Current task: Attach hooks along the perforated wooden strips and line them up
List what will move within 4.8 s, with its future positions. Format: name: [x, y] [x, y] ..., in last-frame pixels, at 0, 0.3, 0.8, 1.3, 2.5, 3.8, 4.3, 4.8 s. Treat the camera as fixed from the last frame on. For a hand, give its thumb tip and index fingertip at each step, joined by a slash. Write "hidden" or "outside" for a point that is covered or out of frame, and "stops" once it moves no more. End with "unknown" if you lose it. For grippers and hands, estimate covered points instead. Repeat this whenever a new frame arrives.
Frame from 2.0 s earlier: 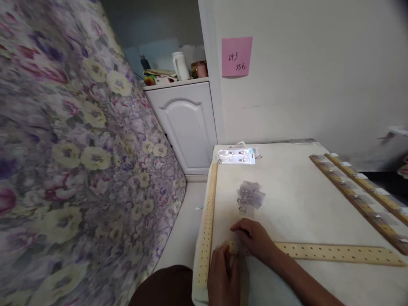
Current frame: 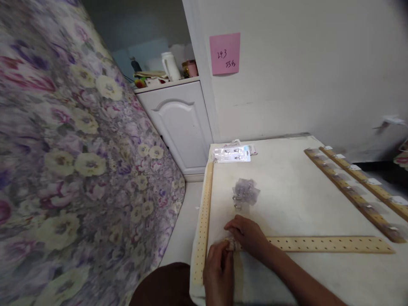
clear adhesive hook: [231, 240] [231, 240] [233, 240] [233, 241] [233, 243] [234, 249] [236, 247] [219, 233]
left hand: [228, 251]/[231, 245] [230, 250]/[233, 248] [231, 249]/[232, 248] [231, 248]/[232, 247] [230, 249]/[233, 249] [229, 254]/[233, 243] [228, 256]/[229, 243] [221, 254]/[217, 244]
right hand: [232, 229]/[226, 230] [232, 229]/[226, 230] [241, 237]/[230, 224] [243, 252]/[233, 230] [244, 245]/[236, 231] [245, 251]/[237, 249] [253, 256]/[242, 241] [278, 250]/[270, 241]

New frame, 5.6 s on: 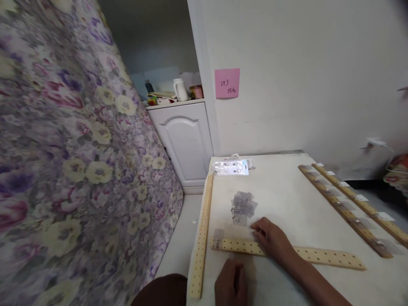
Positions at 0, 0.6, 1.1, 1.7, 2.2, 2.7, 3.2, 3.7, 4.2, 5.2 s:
clear adhesive hook: [240, 220] [236, 214] [244, 234] [241, 257] [242, 259] [244, 251] [238, 246] [235, 246] [235, 245] [239, 247]
right hand: [257, 233]/[253, 233] [237, 217]/[235, 220] [247, 234]/[245, 237] [247, 259]/[240, 263] [247, 259]/[241, 259] [250, 250]/[247, 248] [240, 235]/[235, 238] [238, 235]/[231, 237] stops

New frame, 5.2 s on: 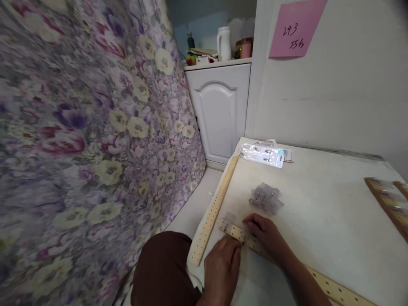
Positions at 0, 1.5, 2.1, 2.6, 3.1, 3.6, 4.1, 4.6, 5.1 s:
right hand: [248, 222]/[244, 226] [249, 226]/[245, 227] [249, 226]/[244, 226] [248, 226]/[245, 227] [247, 232]/[245, 225] stops

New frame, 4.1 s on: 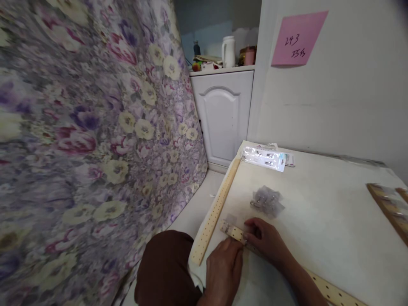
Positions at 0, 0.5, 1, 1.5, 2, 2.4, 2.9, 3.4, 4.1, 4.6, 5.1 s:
perforated wooden strip: [307, 275] [307, 275] [307, 275] [307, 275] [303, 275] [295, 264] [292, 261] stops
clear adhesive hook: [247, 238] [247, 238] [246, 237] [245, 220] stops
clear adhesive hook: hidden hidden hidden hidden hidden hidden [273, 208] [276, 219] [264, 234] stops
left hand: [240, 252]/[246, 252] [239, 252]/[246, 251] [239, 252]/[244, 254] [235, 252]/[240, 258] [236, 253]/[240, 257] [235, 249]/[240, 252] unknown
right hand: [248, 235]/[246, 226] [248, 235]/[246, 226] [247, 236]/[245, 222] [261, 237]/[260, 228] [284, 269]/[279, 259] [277, 247]/[276, 241] [279, 212]/[280, 216] [286, 220]/[285, 223] [269, 225]/[268, 230] [271, 228]/[268, 227] [272, 228]/[268, 227]

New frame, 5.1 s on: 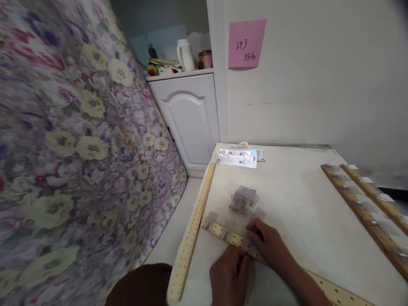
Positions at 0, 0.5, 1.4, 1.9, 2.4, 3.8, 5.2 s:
left hand: [244, 256]/[247, 261] [243, 257]/[248, 260] [244, 257]/[248, 260] [244, 257]/[250, 259] [243, 257]/[247, 262] [239, 261]/[245, 248] [236, 264]/[243, 264]
right hand: [252, 233]/[249, 233] [252, 234]/[248, 233] [250, 240]/[249, 232] [251, 242]/[249, 232] [250, 243]/[248, 231] [260, 263]/[250, 245] [275, 267]/[268, 256]

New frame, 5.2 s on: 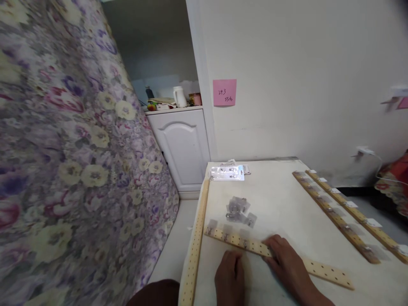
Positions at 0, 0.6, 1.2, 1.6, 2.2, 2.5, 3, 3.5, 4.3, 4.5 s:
clear adhesive hook: [251, 220] [250, 218] [255, 216] [268, 236] [264, 244] stops
left hand: [239, 260]/[244, 260] [239, 258]/[244, 258] [242, 253]/[247, 256] [259, 266]/[261, 266] [267, 262]/[271, 264] [266, 260]/[271, 261] stops
right hand: [269, 257]/[263, 250] [256, 217]/[256, 215] [262, 215]/[260, 213] [269, 226]/[266, 227] [266, 235]/[263, 238] [266, 238]/[263, 238] stops

